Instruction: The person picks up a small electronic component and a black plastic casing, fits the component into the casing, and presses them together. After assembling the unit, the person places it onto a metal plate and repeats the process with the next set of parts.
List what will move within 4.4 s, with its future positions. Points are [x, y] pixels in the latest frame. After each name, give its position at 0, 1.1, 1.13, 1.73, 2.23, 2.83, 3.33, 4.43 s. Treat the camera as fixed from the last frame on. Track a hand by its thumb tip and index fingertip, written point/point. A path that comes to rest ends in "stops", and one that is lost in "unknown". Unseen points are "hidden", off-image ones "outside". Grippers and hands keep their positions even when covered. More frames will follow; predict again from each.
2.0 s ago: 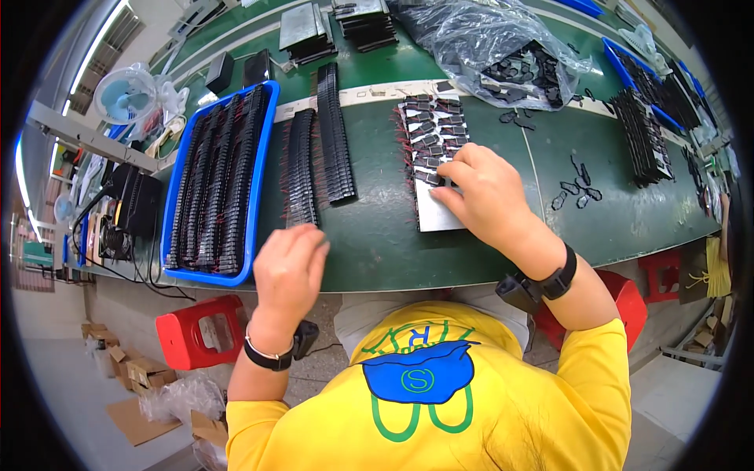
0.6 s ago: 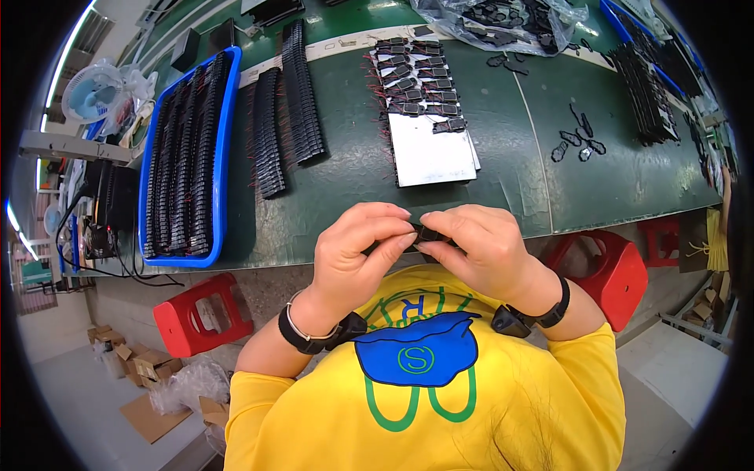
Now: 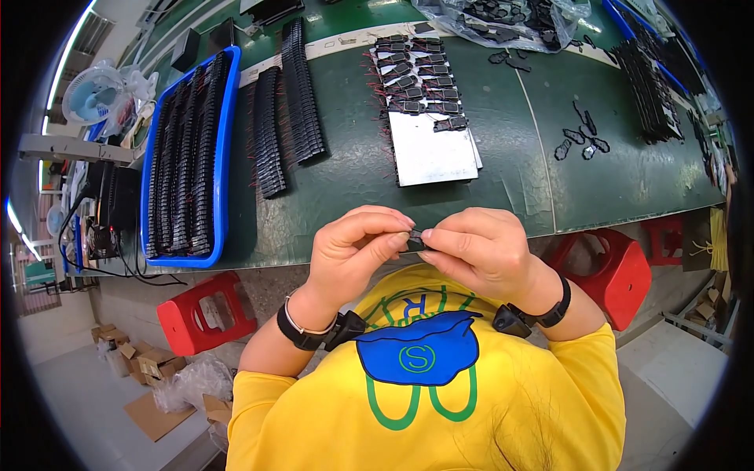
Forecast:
small black electronic component with red wires: [416, 241] [410, 251] [415, 250] [406, 252] [407, 254] [423, 236] [430, 239] [424, 246]
black plastic casing: [562, 150] [562, 150] [562, 150] [559, 146] [541, 169] [541, 173] [459, 249] [428, 246]
left hand: [399, 241]/[404, 229] [397, 238]/[403, 245] [395, 239]/[401, 245] [380, 236]/[387, 238] [380, 239]/[388, 240] [395, 226]/[403, 226] [404, 235]/[411, 230] [402, 239]/[415, 240]
right hand: [429, 252]/[429, 236] [433, 260]/[436, 246] [445, 254]/[450, 240] [555, 153]/[568, 150] [549, 170]/[548, 160] [543, 185]/[544, 165] [470, 258]/[469, 239] unknown

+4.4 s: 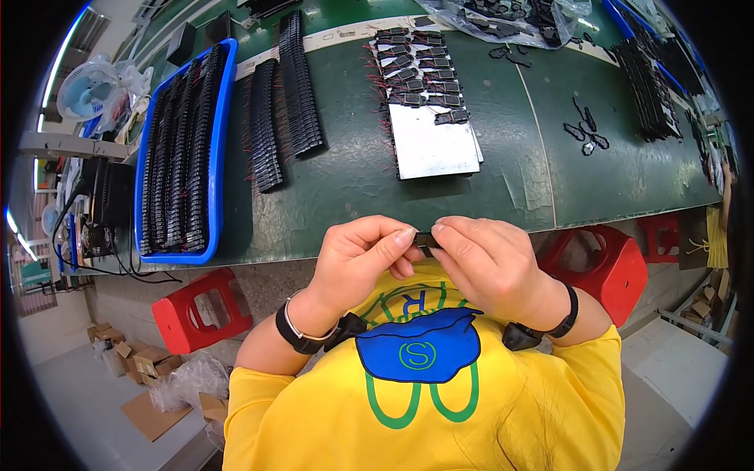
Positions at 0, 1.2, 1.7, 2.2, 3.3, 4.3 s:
small black electronic component with red wires: [424, 240] [423, 253] [422, 252] [334, 206] hidden hidden
small black electronic component with red wires: [408, 100] [408, 100] [408, 100] [408, 100] [403, 104] [415, 222]
black plastic casing: [429, 240] [428, 252] [425, 253] [327, 208] hidden hidden
left hand: [402, 233]/[414, 234] [413, 262]/[411, 250] [408, 260]/[410, 241] [325, 221]/[322, 209] [371, 252]/[368, 231] [401, 229]/[404, 216]

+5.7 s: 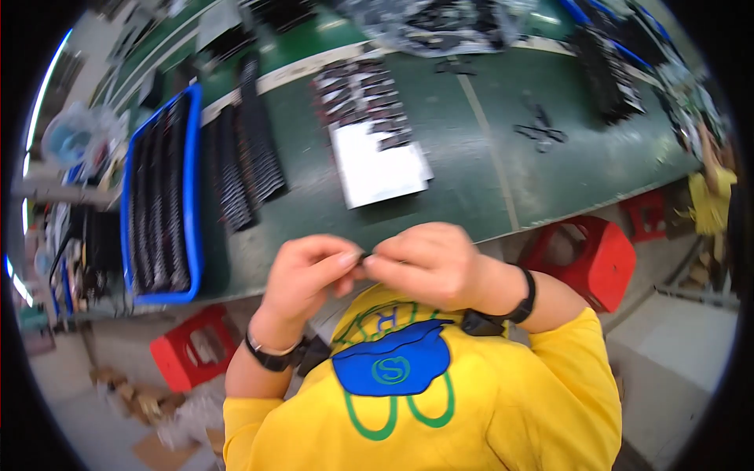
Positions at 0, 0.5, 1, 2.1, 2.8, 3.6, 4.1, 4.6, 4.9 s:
small black electronic component with red wires: [364, 258] [359, 274] [377, 264] hidden [358, 270] [376, 251] [371, 256] [369, 261] [374, 262]
black plastic casing: [525, 131] [525, 131] hidden [505, 161] [509, 152] [427, 244] [374, 260] stops
left hand: [346, 255]/[355, 254] [333, 267]/[339, 266] [350, 256]/[357, 255] unknown
right hand: [388, 275]/[379, 264] [492, 194]/[499, 171] [535, 142]/[533, 135] [509, 168]/[507, 156] [515, 163]/[509, 144] [444, 246]/[433, 226] [403, 264]/[390, 246] stops

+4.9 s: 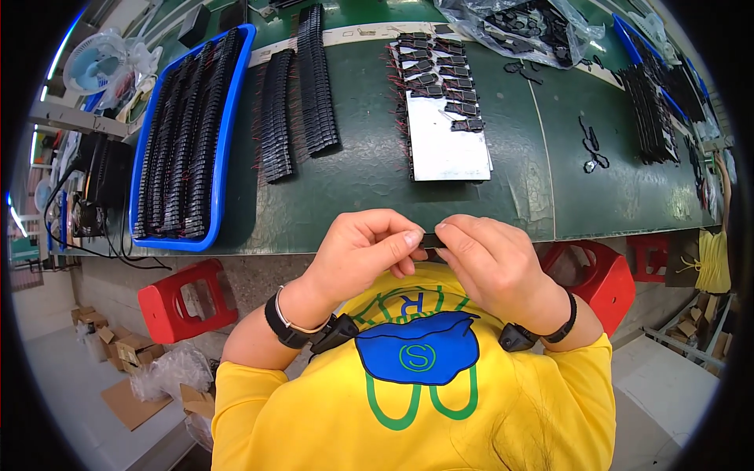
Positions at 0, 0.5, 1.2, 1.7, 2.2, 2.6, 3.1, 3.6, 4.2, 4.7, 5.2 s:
small black electronic component with red wires: [430, 240] [430, 245] [431, 253] [430, 252] [415, 253] [305, 196] [285, 178] stops
small black electronic component with red wires: [467, 125] [467, 125] [467, 125] [467, 125] [467, 125] [467, 125] [467, 125] [467, 126] [435, 207] [421, 226] [418, 234]
black plastic casing: [432, 240] [434, 245] [432, 253] [432, 252] [418, 253] [308, 196] [290, 177] [285, 182] stops
left hand: [415, 237]/[421, 237] [411, 254]/[410, 243] [419, 263]/[418, 247] [417, 264]/[422, 246] [403, 261]/[406, 248] [304, 213]/[300, 206] [281, 189]/[277, 182] [338, 220]/[340, 212] [410, 206]/[419, 195] [406, 220]/[412, 213] [401, 237]/[412, 224]
right hand: [451, 252]/[447, 229] [442, 262]/[443, 228] [438, 259]/[445, 248] [435, 259]/[440, 245] [423, 264]/[429, 250] [433, 247]/[442, 238] [502, 198]/[511, 194] [479, 137]/[481, 119] [446, 217]/[452, 199] [433, 239]/[431, 214] [431, 246]/[430, 227]

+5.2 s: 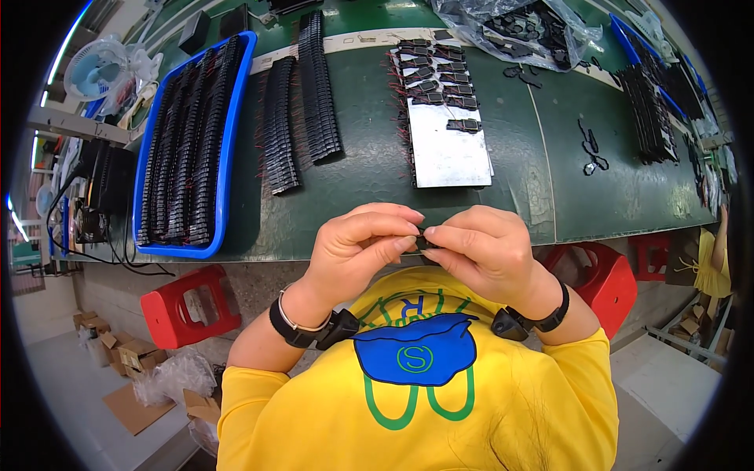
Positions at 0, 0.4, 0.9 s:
left hand: [404, 244]/[415, 230] [404, 240]/[414, 230] [409, 227]/[416, 227]

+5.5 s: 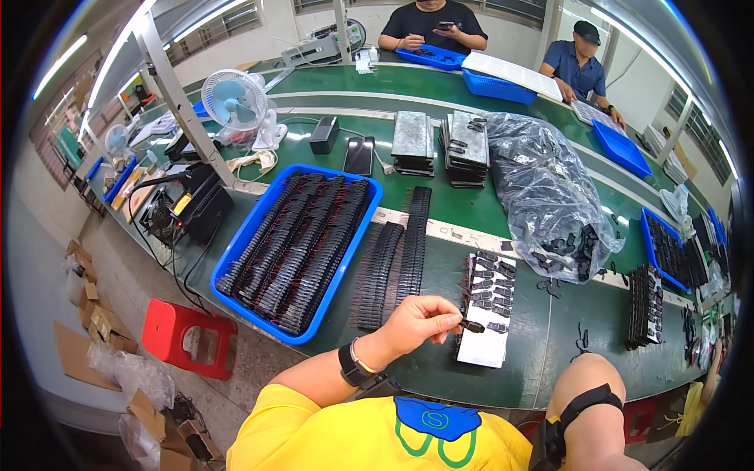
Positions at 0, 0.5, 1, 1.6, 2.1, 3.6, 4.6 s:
small black electronic component with red wires: [472, 326] [475, 325] [464, 326] [449, 332] [449, 330] [453, 378] [454, 382]
black plastic casing: hidden hidden hidden [584, 345] [566, 345] [498, 384] [459, 384]
left hand: [454, 318]/[460, 319] [456, 317]/[463, 319] [448, 319]/[452, 320] [436, 321]/[440, 320] [435, 319]/[439, 317] [439, 367]/[441, 370] [444, 372]/[450, 375]

